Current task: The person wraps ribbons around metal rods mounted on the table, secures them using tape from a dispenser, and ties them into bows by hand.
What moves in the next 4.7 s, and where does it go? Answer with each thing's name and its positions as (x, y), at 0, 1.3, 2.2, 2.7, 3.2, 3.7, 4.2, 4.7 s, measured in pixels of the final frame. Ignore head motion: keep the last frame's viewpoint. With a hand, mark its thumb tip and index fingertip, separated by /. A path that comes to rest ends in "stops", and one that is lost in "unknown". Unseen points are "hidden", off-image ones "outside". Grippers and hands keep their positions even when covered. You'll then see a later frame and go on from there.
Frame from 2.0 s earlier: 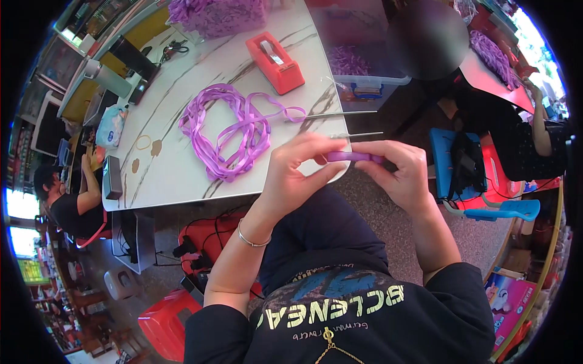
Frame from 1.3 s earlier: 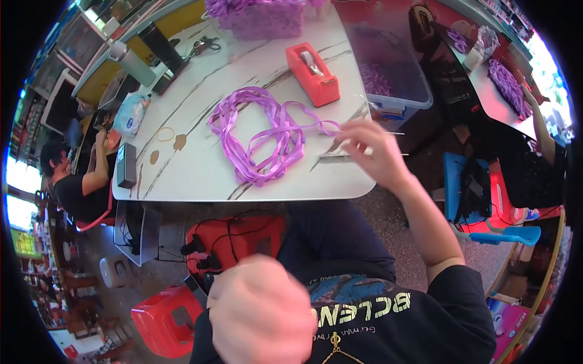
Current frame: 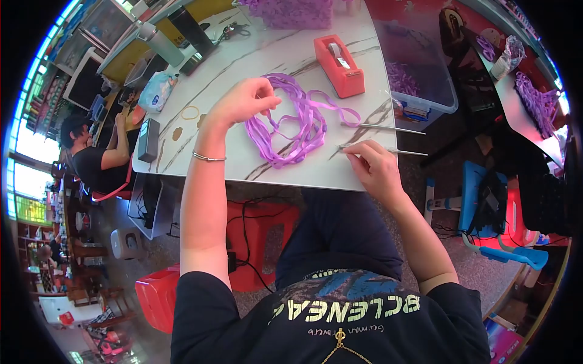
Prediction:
purple ribbon loop: (323, 106) (392, 198) (396, 189) (407, 183) (398, 182) (397, 176) (401, 189) (396, 197)
left hand: (278, 99)/(269, 103) (369, 200)/(374, 172) (389, 198)/(388, 175) (409, 174)/(412, 186) (406, 145)/(410, 158) (372, 136)/(375, 151) (363, 179)/(360, 190) (399, 189)/(389, 198)
right hand: (353, 159)/(351, 154) (405, 192)/(401, 179) (412, 178)/(413, 166) (426, 165)/(425, 149) (392, 227)/(385, 227) (415, 230)/(416, 225) (439, 203)/(448, 186) (422, 179)/(397, 201)

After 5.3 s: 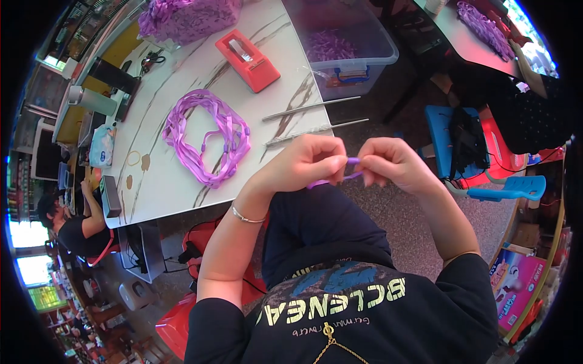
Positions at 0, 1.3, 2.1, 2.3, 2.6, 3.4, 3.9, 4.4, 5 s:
purple ribbon loop: (347, 170) (342, 123) (353, 158) (357, 176) (358, 180) (374, 182) (333, 61) (344, 119) (351, 131)
left hand: (342, 165)/(341, 173) (339, 96)/(336, 97) (342, 100)/(336, 100) (341, 98)/(337, 99) (341, 100)/(330, 102) (340, 97)/(334, 99) (333, 99)/(329, 101) (333, 93)/(330, 97) (337, 100)/(335, 100)
right hand: (361, 162)/(360, 171) (349, 116)/(345, 117) (365, 221)/(363, 217) (370, 252)/(369, 248) (367, 262)/(363, 258) (401, 286)/(393, 256) outside/(309, 4) (340, 112)/(337, 121) (381, 168)/(362, 161)

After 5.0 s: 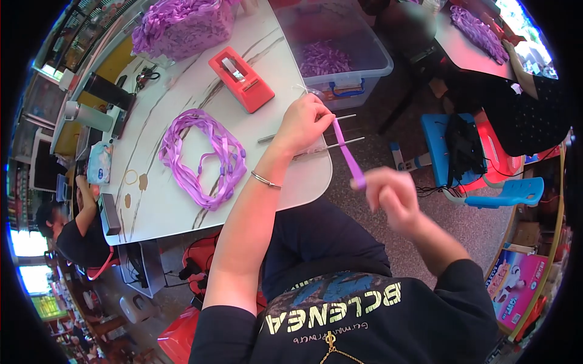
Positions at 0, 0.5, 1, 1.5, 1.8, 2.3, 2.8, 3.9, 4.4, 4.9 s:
purple ribbon loop: (347, 152) (335, 113) (339, 131) (338, 133) (340, 134) (339, 133) (339, 132) (337, 133) stops
left hand: (332, 119)/(330, 119) (326, 112)/(322, 113) (334, 118)/(329, 118) (334, 120)/(330, 118) (331, 134)/(341, 133) (323, 151)/(349, 152) (315, 143)/(353, 148) (306, 144)/(350, 149) (308, 145)/(341, 156) (306, 145)/(349, 146)
right hand: (377, 192)/(358, 185) (336, 73)/(325, 84) (339, 130)/(333, 135) (342, 150)/(340, 149) (344, 149)/(337, 152) (345, 150)/(339, 157) (346, 150)/(338, 160) (345, 150)/(340, 161) (298, 72)/(290, 77) (236, 73)/(241, 77)

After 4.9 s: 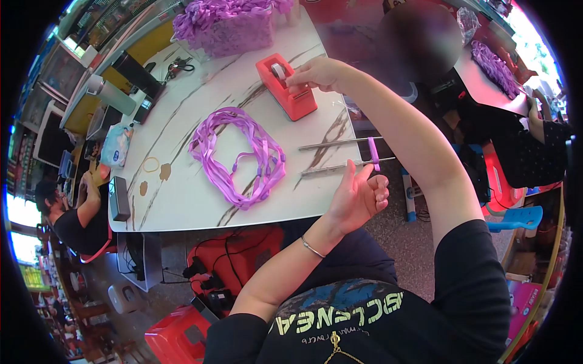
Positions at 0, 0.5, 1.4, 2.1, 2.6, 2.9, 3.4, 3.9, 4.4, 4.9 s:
piece of clear tape: (285, 78) (297, 98) (298, 98) (339, 123) (371, 153) (374, 154) stops
right hand: (288, 80)/(291, 85) (301, 105)/(303, 111) (300, 98)/(306, 108) (342, 127)/(347, 129) (373, 151)/(380, 150) (375, 152)/(385, 147) (390, 124)/(390, 131) (376, 147)/(355, 147) (372, 148)/(366, 154) (391, 132)/(379, 150)

